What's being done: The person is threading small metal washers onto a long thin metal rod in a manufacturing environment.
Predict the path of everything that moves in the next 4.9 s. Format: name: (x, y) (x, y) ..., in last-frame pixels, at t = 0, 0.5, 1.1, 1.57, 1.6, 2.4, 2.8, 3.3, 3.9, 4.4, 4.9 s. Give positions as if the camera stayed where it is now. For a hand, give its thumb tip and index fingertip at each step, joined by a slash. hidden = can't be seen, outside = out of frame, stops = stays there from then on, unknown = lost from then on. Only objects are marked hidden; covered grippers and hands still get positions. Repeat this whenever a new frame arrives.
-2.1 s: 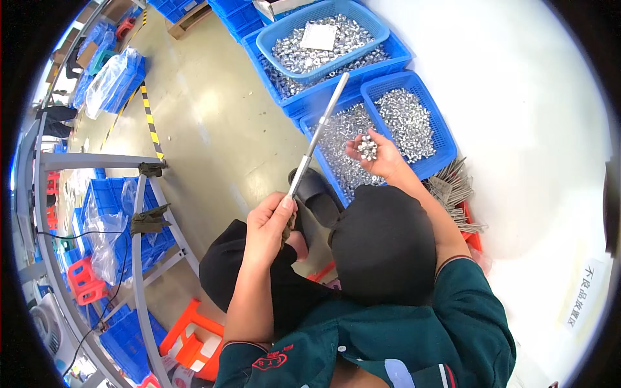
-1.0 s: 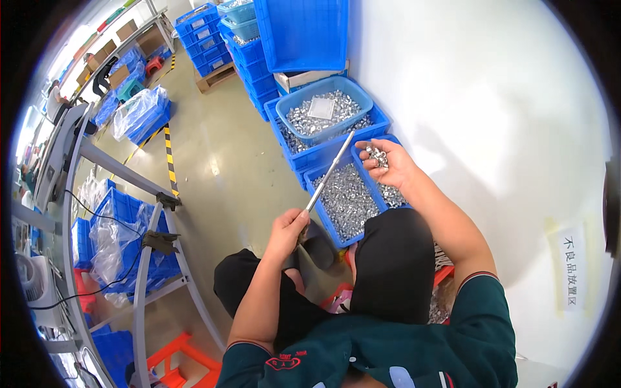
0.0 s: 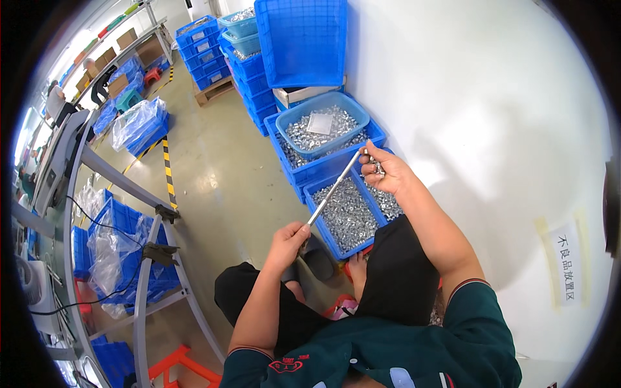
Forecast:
long thin metal rod: (333, 190) (336, 190) (337, 189) (335, 183) (335, 183) (330, 185) (331, 188) (322, 177) (325, 185) (329, 186) (327, 192)
handful of small metal washers: (376, 167) (373, 165) (380, 162) (375, 163) (375, 163) (376, 161) (373, 164) (362, 171) (370, 163) (374, 164) (369, 166)
left hand: (307, 227)/(309, 238) (313, 226)/(315, 236) (310, 225)/(309, 231) (312, 219)/(313, 229) (312, 218)/(314, 228) (307, 222)/(308, 233) (308, 224)/(309, 233) (303, 214)/(307, 226) (302, 223)/(304, 232) stops
right hand: (369, 142)/(363, 152) (369, 137)/(360, 146) (369, 144)/(366, 150) (367, 140)/(355, 145) (367, 140)/(355, 144) (368, 140)/(360, 144) (361, 143)/(358, 144) (352, 158)/(340, 163) (363, 145)/(355, 152) (364, 141)/(358, 148) (355, 150)/(353, 158)

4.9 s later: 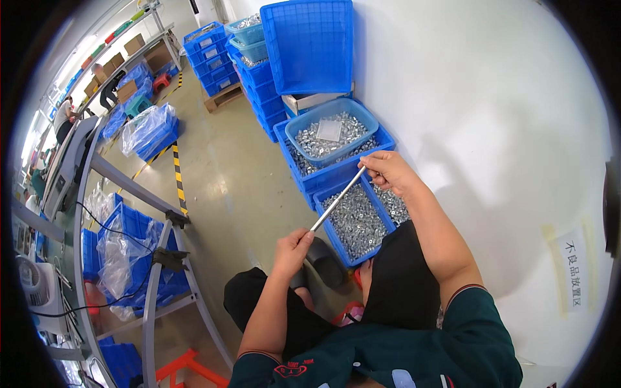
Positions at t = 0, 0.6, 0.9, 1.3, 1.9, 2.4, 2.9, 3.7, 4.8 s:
long thin metal rod: (337, 201) (343, 193) (338, 182) (334, 186) (338, 194) (339, 194) (336, 191) (337, 195) (332, 187)
handful of small metal washers: (378, 175) (375, 178) (373, 179) (373, 174) (381, 166) (380, 171) (380, 170) (381, 167) (368, 183)
left hand: (311, 234)/(312, 240) (320, 226)/(322, 236) (318, 219)/(322, 230) (316, 222)/(319, 233) (313, 231)/(314, 241) (313, 231)/(314, 241) (314, 228)/(316, 238) (313, 232)/(314, 241) (314, 224)/(316, 235)
right hand: (364, 159)/(362, 166) (354, 170)/(351, 177) (364, 159)/(358, 171) (364, 161)/(358, 166) (374, 150)/(366, 153) (368, 151)/(361, 154) (343, 181)/(342, 184) (374, 148)/(368, 155) (354, 169)/(352, 173)

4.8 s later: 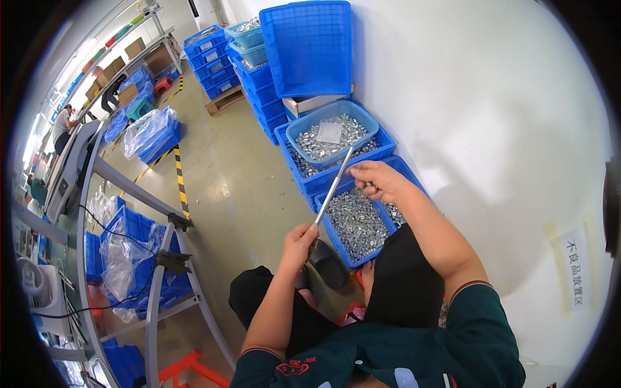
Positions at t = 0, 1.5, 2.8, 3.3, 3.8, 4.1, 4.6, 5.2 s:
handful of small metal washers: (368, 184) hidden (376, 173) (364, 184) (381, 172) (379, 172) (377, 176) (367, 186)
right hand: (354, 171)/(352, 175) (350, 171)/(354, 178) (367, 152)/(364, 160) (351, 166)/(343, 176) (369, 156)/(365, 158) (370, 154)/(368, 160) (364, 152)/(359, 161) (354, 171)/(351, 182)

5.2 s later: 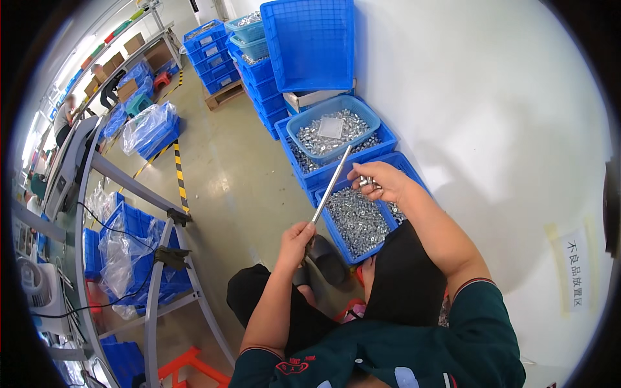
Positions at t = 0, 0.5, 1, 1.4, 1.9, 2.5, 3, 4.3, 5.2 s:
long thin metal rod: (331, 186) (337, 194) (335, 201) (334, 190) (333, 190) (336, 193) (336, 193) (334, 193) (340, 197)
handful of small metal washers: (369, 182) (382, 167) (380, 174) (366, 184) (375, 168) (376, 173) (373, 168) (375, 171) (377, 170)
right hand: (356, 167)/(352, 178) (371, 152)/(370, 155) (361, 162)/(367, 161) (350, 170)/(350, 173) (367, 160)/(362, 164) (365, 156)/(361, 160) (368, 151)/(359, 153) (364, 160)/(361, 162) (364, 153)/(358, 165)

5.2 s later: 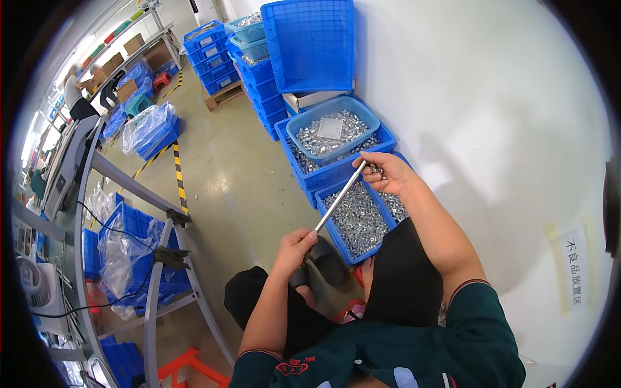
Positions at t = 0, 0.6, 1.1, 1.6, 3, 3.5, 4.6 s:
long thin metal rod: (340, 198) (336, 196) (332, 192) (337, 196) (376, 199) (372, 216) (332, 189)
left hand: (313, 233)/(315, 243) (313, 232)/(315, 242) (310, 229)/(312, 239) (312, 232)/(314, 242) (367, 221)/(369, 229) (358, 243)/(360, 251) (318, 230)/(322, 237)
right hand: (364, 154)/(358, 165) (354, 160)/(348, 170) (363, 155)/(357, 162) (365, 150)/(361, 160) (379, 211)/(371, 209) (396, 183)/(392, 180) (364, 157)/(360, 162)

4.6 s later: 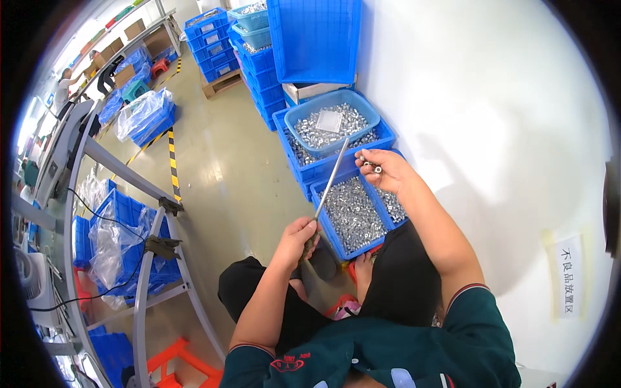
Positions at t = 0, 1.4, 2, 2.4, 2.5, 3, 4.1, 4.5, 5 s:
handful of small metal washers: (373, 167) (367, 163) (371, 161) (364, 175) (374, 165) (374, 163) (369, 163) (372, 164) (352, 195)
right hand: (365, 150)/(360, 155) (357, 152)/(349, 154) (359, 147)/(353, 153) (348, 161)/(351, 171) (359, 147)/(359, 159) (363, 143)/(359, 151) (362, 142)/(357, 153) (360, 140)/(354, 153) (336, 183)/(332, 190)

